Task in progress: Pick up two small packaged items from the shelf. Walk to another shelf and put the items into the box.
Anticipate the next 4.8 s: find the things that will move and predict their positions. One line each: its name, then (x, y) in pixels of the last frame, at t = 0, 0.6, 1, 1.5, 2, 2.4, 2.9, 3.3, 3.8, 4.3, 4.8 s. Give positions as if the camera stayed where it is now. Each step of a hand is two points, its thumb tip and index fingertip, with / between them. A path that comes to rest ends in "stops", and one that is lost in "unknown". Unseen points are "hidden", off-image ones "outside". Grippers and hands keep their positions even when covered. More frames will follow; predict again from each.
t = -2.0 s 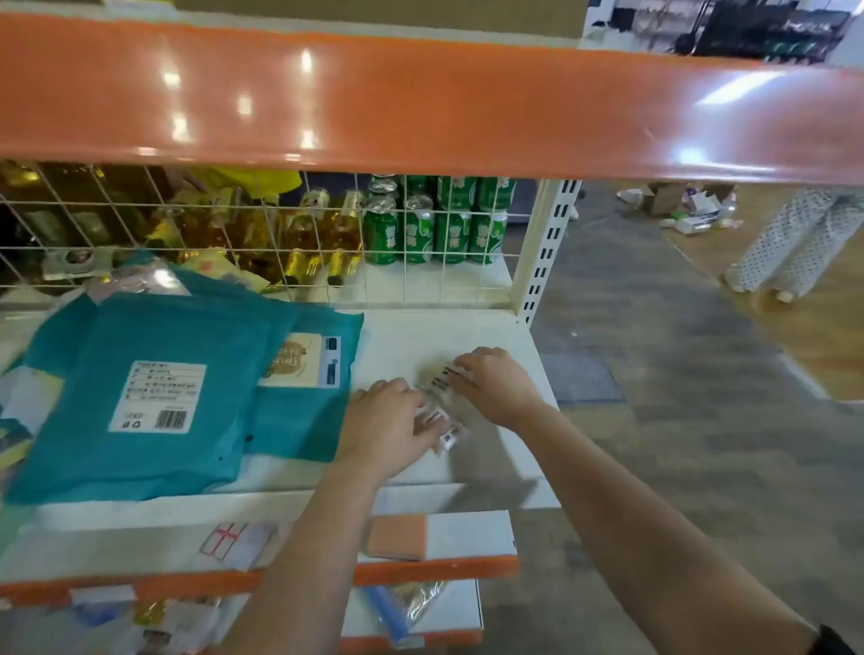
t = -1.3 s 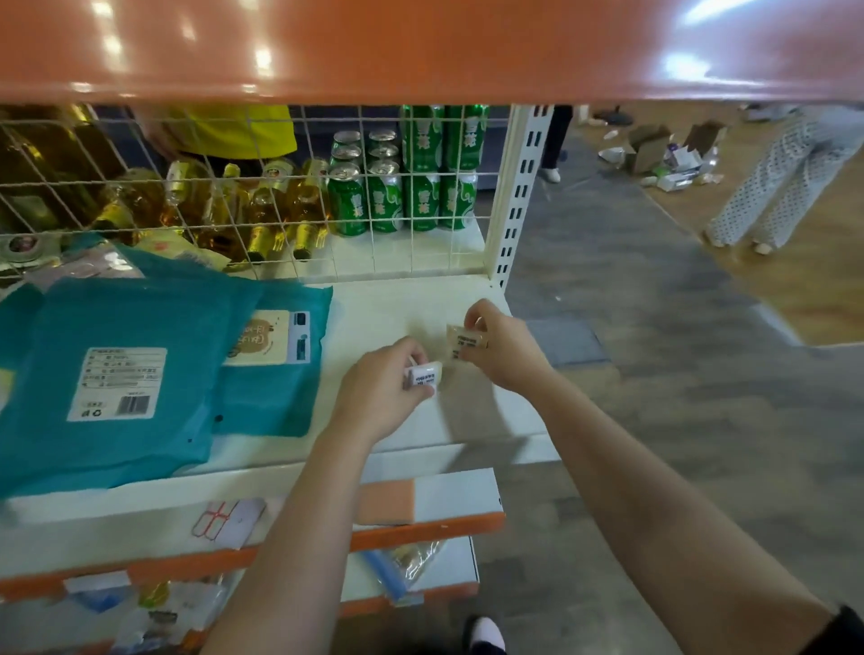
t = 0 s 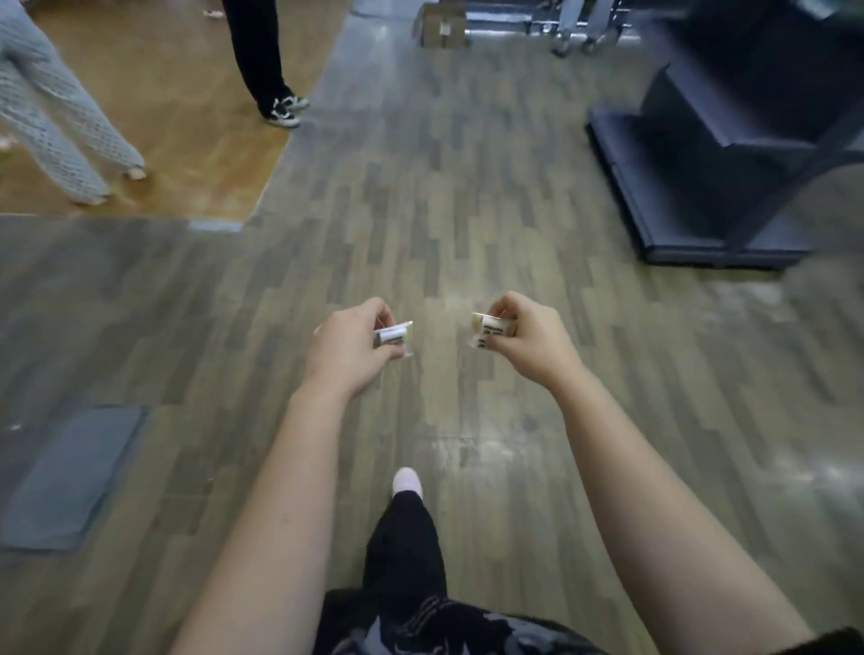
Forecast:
white eraser pack in clear wrap: (394, 336) (500, 169) (571, 95) (593, 59) (647, 4) outside outside outside outside outside outside
white eraser pack in clear wrap: (490, 330) (574, 185) (646, 108) (658, 62) (696, 6) outside outside outside outside outside outside
left hand: (405, 351)/(389, 334) (503, 180)/(498, 166) (574, 105)/(567, 93) (595, 66)/(590, 57) (649, 13)/(645, 3) outside outside outside outside outside outside
right hand: (491, 340)/(492, 323) (567, 202)/(581, 190) (636, 124)/(647, 114) (652, 77)/(658, 68) (693, 21)/(698, 12) outside outside outside outside outside outside

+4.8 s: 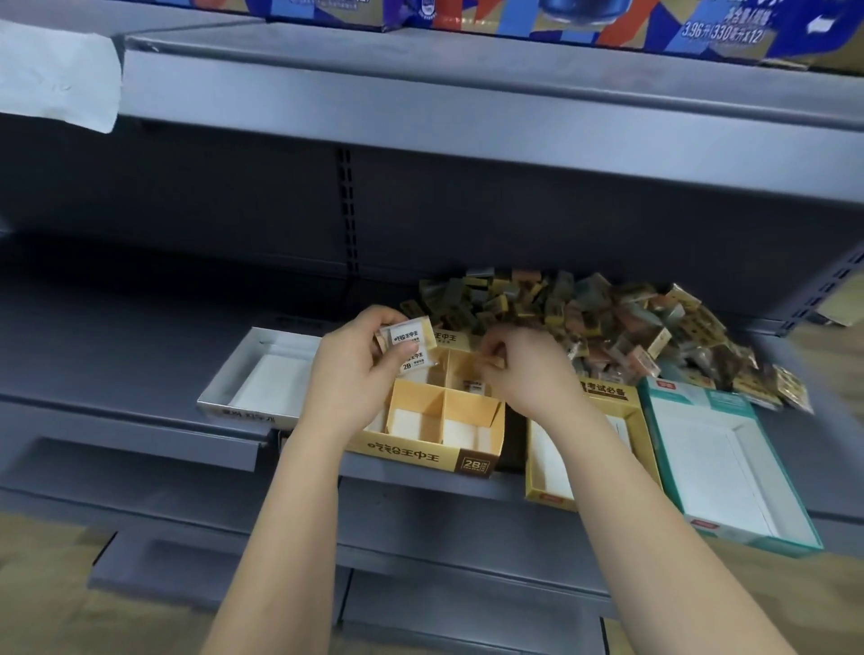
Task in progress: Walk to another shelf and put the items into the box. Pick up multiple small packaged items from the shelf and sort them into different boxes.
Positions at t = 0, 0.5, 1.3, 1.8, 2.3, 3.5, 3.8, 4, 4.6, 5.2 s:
white eraser pack in clear wrap: (409, 343) (479, 357) (471, 386) (475, 379) stops
white eraser pack in clear wrap: hidden hidden hidden hidden hidden hidden (577, 353) (585, 353) (720, 365) (797, 384)
left hand: (411, 342)/(410, 324) (481, 355)/(483, 336) (475, 382)/(474, 363) (483, 384)/(465, 331) (478, 373)/(477, 358) (465, 342)/(470, 338) (468, 355)/(473, 346) (479, 357)/(482, 349) (608, 359)/(607, 351) (690, 332)/(689, 330)
right hand: (481, 362)/(479, 351) (568, 400)/(566, 399) (632, 413)/(629, 415) (624, 410)/(622, 413) (604, 377)/(594, 379) (576, 348)/(577, 321) (577, 342)/(573, 333) (572, 375)/(572, 341) (709, 366)/(714, 359) (787, 381)/(799, 372)

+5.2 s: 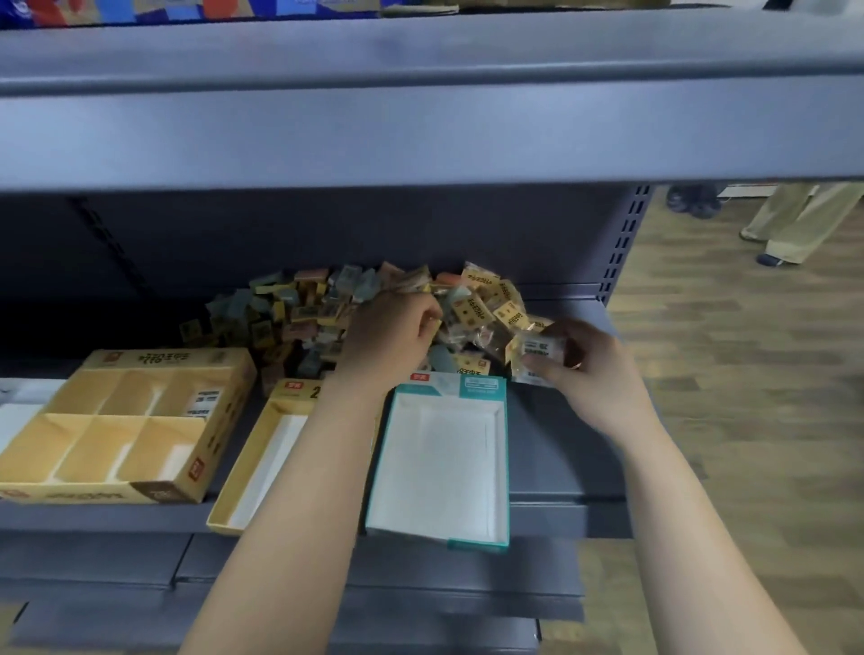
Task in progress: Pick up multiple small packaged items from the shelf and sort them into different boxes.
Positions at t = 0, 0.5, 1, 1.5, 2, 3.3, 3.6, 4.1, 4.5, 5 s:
white eraser pack in clear wrap: (537, 358) (549, 366) (551, 368) (515, 370) (458, 364) (188, 372) (168, 388) (202, 397) stops
white eraser pack in clear wrap: hidden (472, 318) (459, 309) (446, 356) (384, 353) (93, 365) (75, 364) (70, 371) (95, 370) (131, 393)
left hand: (433, 317)/(440, 314) (475, 337)/(473, 305) (457, 313)/(456, 283) (435, 363)/(435, 355) (386, 370)/(363, 342) (104, 380)/(62, 358) (83, 372)/(40, 355) (74, 376)/(39, 350) (104, 378)/(83, 358) (133, 396)/(121, 376)
right hand: (528, 356)/(539, 344) (537, 367)/(550, 354) (540, 367)/(560, 343) (511, 373)/(543, 346) (459, 387)/(480, 341) (196, 363)/(191, 339) (171, 376)/(177, 360) (200, 394)/(207, 374) (220, 378)/(211, 372) (234, 381)/(231, 371)

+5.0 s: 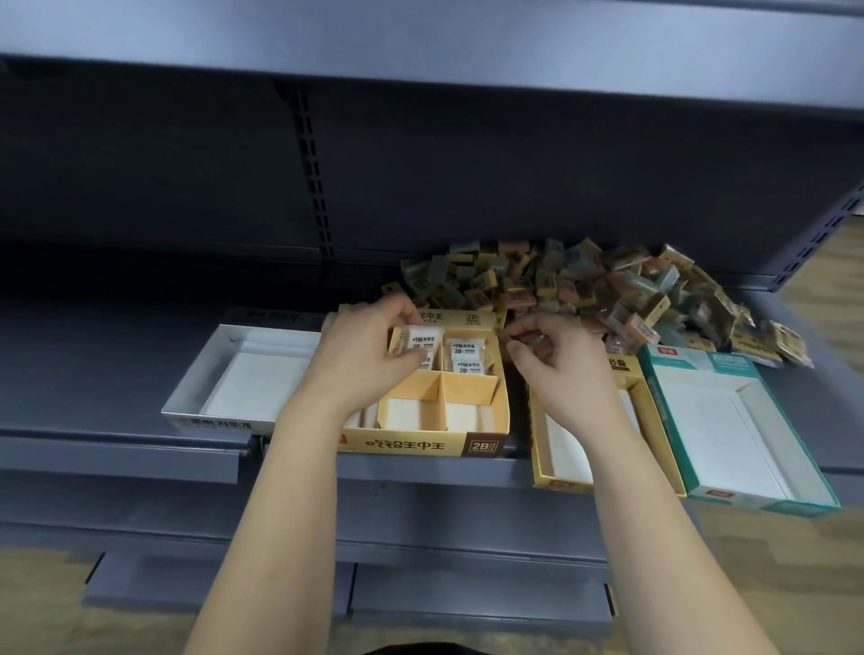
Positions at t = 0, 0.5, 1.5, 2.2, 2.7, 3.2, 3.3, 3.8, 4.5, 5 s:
white eraser pack in clear wrap: (790, 343) (790, 343) (790, 343) (804, 345) (792, 346) (830, 342) (834, 344) (853, 356) (847, 348) (799, 327)
white eraser pack in clear wrap: (756, 350) (756, 350) (756, 350) (756, 350) (756, 350) (756, 350) (756, 350) (763, 348) (783, 319) (689, 301)
left hand: (427, 350)/(421, 329) (420, 342)/(415, 342) (564, 323)/(564, 306) (670, 336)/(667, 328) (704, 339)/(700, 325) (760, 331)/(760, 323) (764, 339)/(768, 332) (766, 365)/(761, 337) (781, 288)/(790, 294) (705, 302)/(693, 264)
right hand: (513, 343)/(503, 333) (517, 346)/(508, 337) (628, 345)/(614, 333) (791, 347)/(773, 334) (801, 361)/(795, 343) (842, 346)/(831, 343) (846, 348)/(835, 344) (858, 360)/(852, 354) (840, 367)/(860, 334) (783, 333)/(790, 299)

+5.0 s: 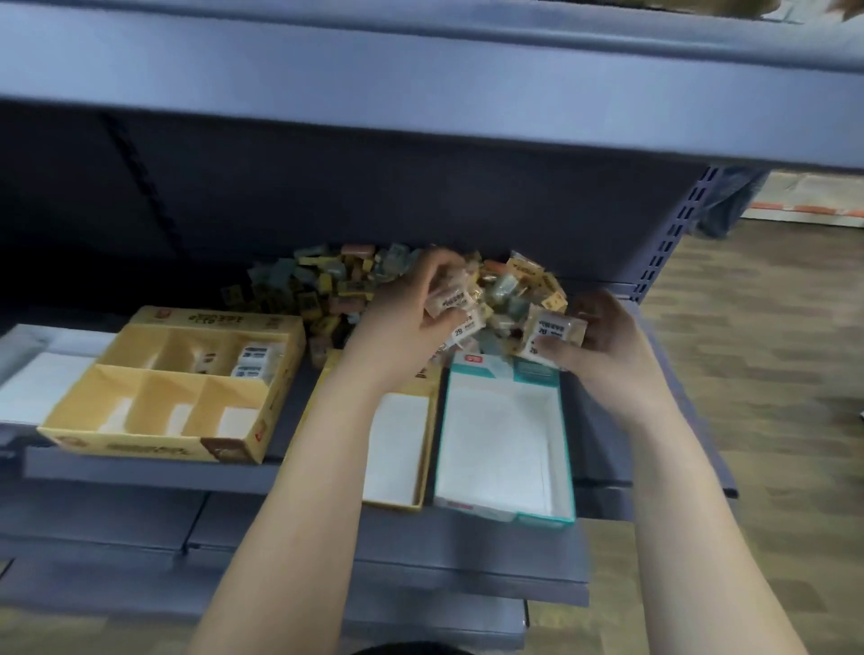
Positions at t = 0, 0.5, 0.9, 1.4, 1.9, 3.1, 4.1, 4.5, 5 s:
white eraser pack in clear wrap: (552, 336) (322, 324) (175, 329) (69, 353) (122, 360) hidden hidden hidden hidden
white eraser pack in clear wrap: (456, 308) (191, 287) (120, 308) (96, 323) (100, 319) (181, 351) (199, 355) stops
left hand: (467, 310)/(460, 271) (187, 285)/(192, 260) (108, 306)/(120, 277) (84, 320)/(95, 286) (88, 315)/(100, 282) (182, 349)/(180, 329) (182, 326)/(200, 311) (260, 315)/(274, 298) (391, 328)/(396, 311)
right hand: (533, 342)/(555, 308) (355, 325)/(370, 294) (253, 335)/(259, 311) (169, 351)/(170, 330) (208, 360)/(196, 342) (315, 347)/(307, 344) (322, 355)/(308, 354) (404, 350)/(391, 346) (561, 337)/(544, 336)

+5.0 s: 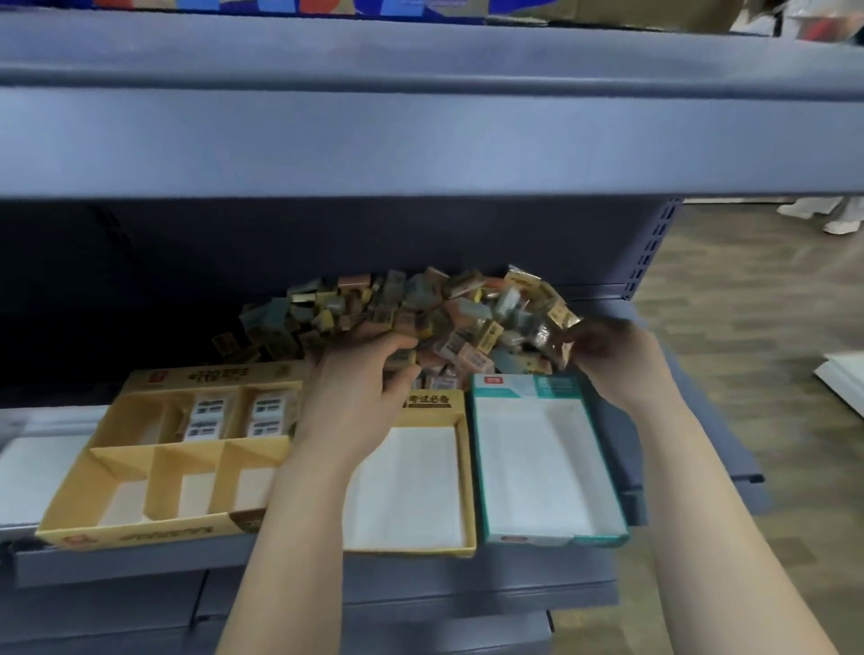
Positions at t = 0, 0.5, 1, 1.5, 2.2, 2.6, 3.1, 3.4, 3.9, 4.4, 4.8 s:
white eraser pack in clear wrap: (556, 344) (560, 344) (574, 339) (589, 344) (596, 354) (600, 356) (605, 349) (607, 348) (538, 352) (349, 370) (211, 378)
small yellow eraser: (489, 336) (489, 336) (489, 336) (489, 336) (491, 337) (492, 336) (508, 343) (506, 349) (444, 352) (238, 366) (123, 386)
left hand: (413, 363)/(414, 343) (441, 366)/(438, 348) (447, 367)/(446, 348) (457, 361)/(458, 341) (484, 329)/(475, 334) (491, 338)/(481, 334) (511, 342)/(502, 335) (504, 333)/(502, 333) (435, 333)/(438, 333) (209, 350)/(224, 356) (84, 373)/(107, 378)
right hand: (575, 347)/(558, 348) (568, 354)/(555, 338) (564, 338)/(566, 340) (607, 320)/(622, 306) (584, 363)/(587, 340) (588, 362)/(588, 336) (591, 354)/(591, 333) (593, 349)/(621, 322) (538, 371)/(547, 333) (346, 368)/(351, 337) (206, 378)/(214, 353)

